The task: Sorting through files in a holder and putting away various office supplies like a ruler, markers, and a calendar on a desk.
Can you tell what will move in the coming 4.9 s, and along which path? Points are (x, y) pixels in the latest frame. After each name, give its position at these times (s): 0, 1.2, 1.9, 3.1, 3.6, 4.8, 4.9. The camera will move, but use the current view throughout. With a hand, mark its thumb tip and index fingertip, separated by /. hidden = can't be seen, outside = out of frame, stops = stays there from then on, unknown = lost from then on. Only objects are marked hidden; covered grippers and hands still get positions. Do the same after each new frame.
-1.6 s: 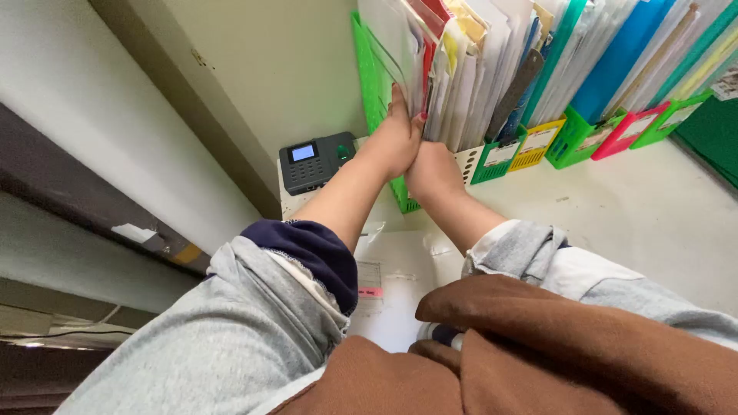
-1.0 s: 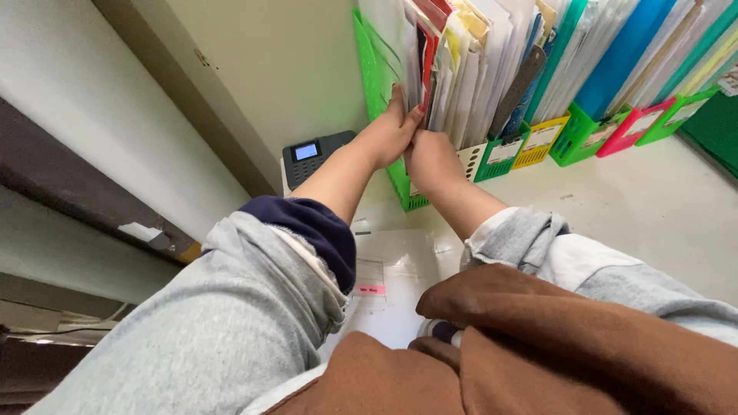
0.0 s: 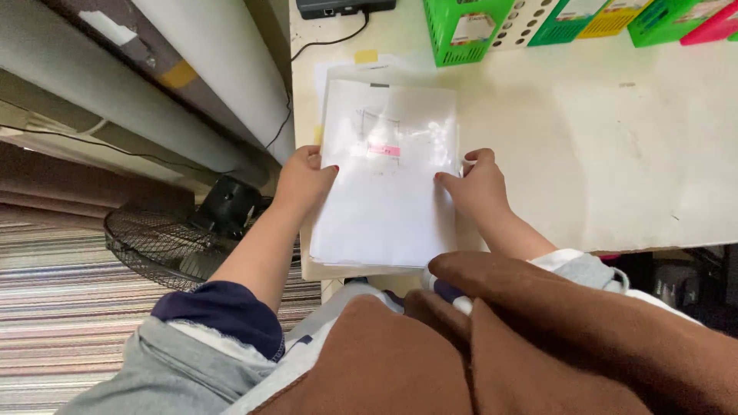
stack of white papers in clear plastic sleeves: (386, 173) (348, 151) (413, 164) outside outside outside outside
left hand: (334, 170)/(316, 150) (307, 179)/(316, 158) (349, 127)/(372, 126) (702, 166)/(675, 26) (573, 96)/(558, 38) outside outside
right hand: (440, 178)/(473, 157) (441, 130)/(432, 116) (492, 117)/(524, 75) (579, 150)/(595, 118) (726, 145)/outside outside outside

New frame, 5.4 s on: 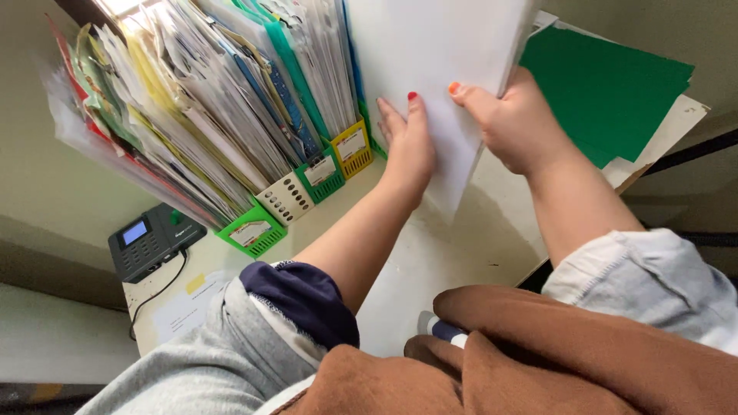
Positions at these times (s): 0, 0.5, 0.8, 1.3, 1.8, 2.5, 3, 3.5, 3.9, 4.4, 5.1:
stack of white papers in clear plastic sleeves: (438, 58) (417, 59) (418, 53) (402, 47) (405, 54) (411, 64) (380, 41) (355, 30) (384, 55) (367, 118) (170, 240)
left hand: (414, 96)/(378, 101) (397, 104)/(377, 105) (411, 95)/(386, 95) (384, 60)/(369, 49) (357, 79)/(361, 77) (327, 36)/(354, 52) (365, 49)/(348, 58) (359, 54)/(358, 49) (366, 95)/(354, 88) (338, 190)/(341, 188) (195, 244)/(206, 228)
right hand: (455, 88)/(443, 78) (438, 94)/(431, 80) (441, 82)/(433, 67) (431, 31)/(430, 33) unknown

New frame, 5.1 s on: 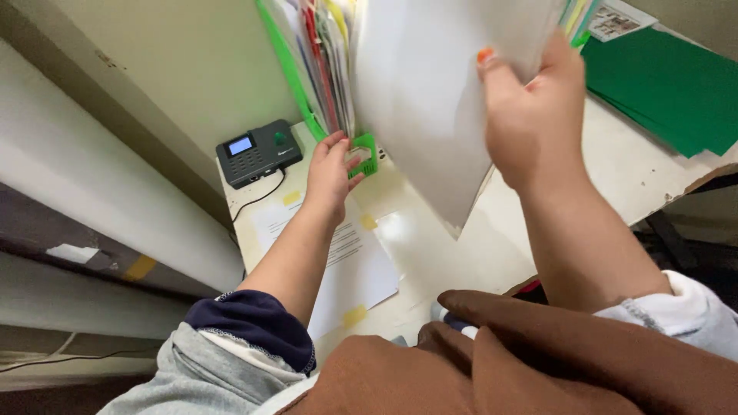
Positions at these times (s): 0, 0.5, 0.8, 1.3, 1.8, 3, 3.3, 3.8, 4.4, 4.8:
stack of white papers in clear plastic sleeves: (444, 75) (468, 134) (593, 170) outside outside outside outside outside outside outside
left hand: (345, 141)/(345, 134) (397, 180)/(396, 179) (463, 208)/(463, 207) (636, 245)/(629, 246) (637, 233)/(636, 240) (659, 130)/(638, 137) (689, 133)/(649, 136) (688, 131)/(650, 131) (667, 156)/(634, 154) (615, 278)/(582, 278)
right hand: (490, 54)/(487, 45) (500, 159)/(498, 142) (623, 198)/(622, 176) outside outside outside outside outside outside outside

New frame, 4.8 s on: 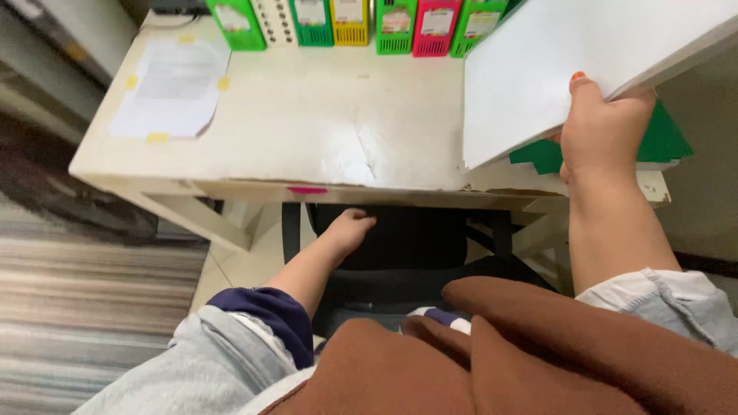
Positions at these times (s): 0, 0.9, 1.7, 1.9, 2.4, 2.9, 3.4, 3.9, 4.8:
stack of white papers in clear plastic sleeves: (577, 52) (591, 54) (541, 80) (530, 75) (555, 70) outside outside outside outside
black office chair: (398, 265) (385, 273) (331, 277) (329, 277) (336, 269) (350, 268) stops
left hand: (374, 220)/(365, 215) (340, 304)/(318, 298) (238, 307)/(221, 294) (241, 305)/(222, 293) (269, 277)/(249, 266) (408, 122)/(380, 113) outside outside outside
right hand: (580, 77)/(598, 68) (584, 84)/(591, 77) (528, 114)/(544, 97) (516, 108)/(533, 91) (550, 103)/(565, 88) (619, 14)/(629, 7) outside outside outside

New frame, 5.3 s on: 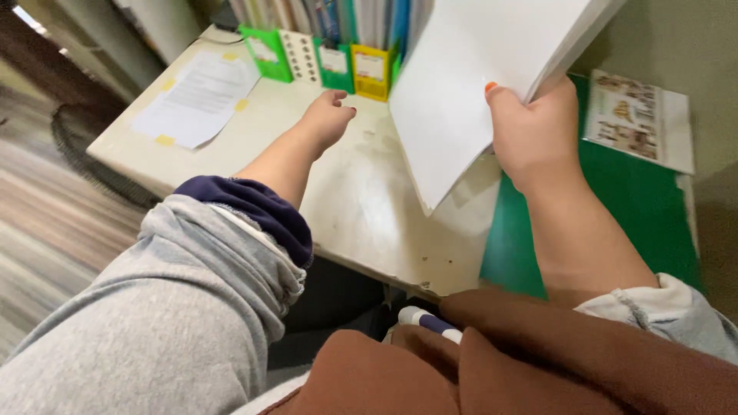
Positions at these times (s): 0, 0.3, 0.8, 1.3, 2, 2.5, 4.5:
stack of white papers in clear plastic sleeves: (484, 69) (450, 85) (299, 158) (197, 158) (146, 112) (107, 70) outside
left hand: (353, 111)/(344, 93) (290, 157)/(280, 143) (175, 236)/(175, 216) (128, 207)/(138, 187) (124, 126)/(143, 113) (127, 63)/(151, 59) outside
right hand: (494, 85)/(496, 73) (450, 102)/(456, 87) (287, 179)/(314, 166) (158, 188)/(177, 191) (90, 119)/(107, 114) (44, 70)/(69, 63) outside

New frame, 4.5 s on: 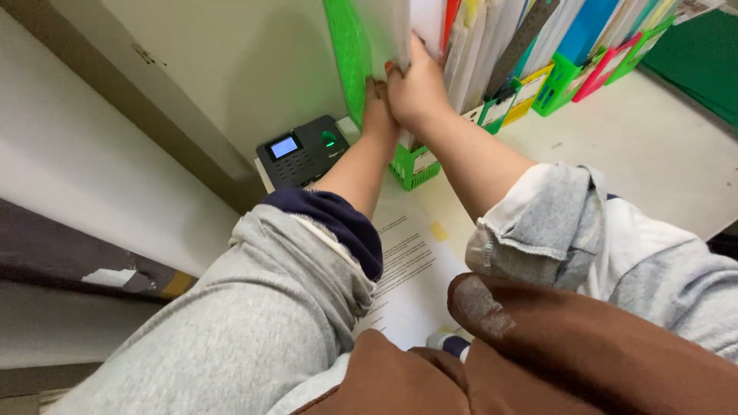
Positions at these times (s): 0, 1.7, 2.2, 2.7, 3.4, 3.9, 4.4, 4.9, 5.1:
stack of white papers in clear plastic sleeves: (394, 40) (399, 50) (402, 41) (390, 90) (390, 90) (390, 90) hidden hidden hidden
steel ruler: (521, 44) (521, 44) (514, 52) (565, 50) (476, 269) (458, 410) outside outside hidden
left hand: (380, 83)/(382, 77) (420, 94)/(355, 44) (437, 70)/(365, 28) (442, 97)/(353, 67) (442, 259)/(432, 233) outside/(388, 412) outside outside unknown
right hand: (392, 67)/(391, 32) (422, 138)/(415, 132) (513, 55)/(523, 48) (726, 30)/(714, 30) (526, 221)/(521, 225) (454, 353)/(451, 350) outside outside outside

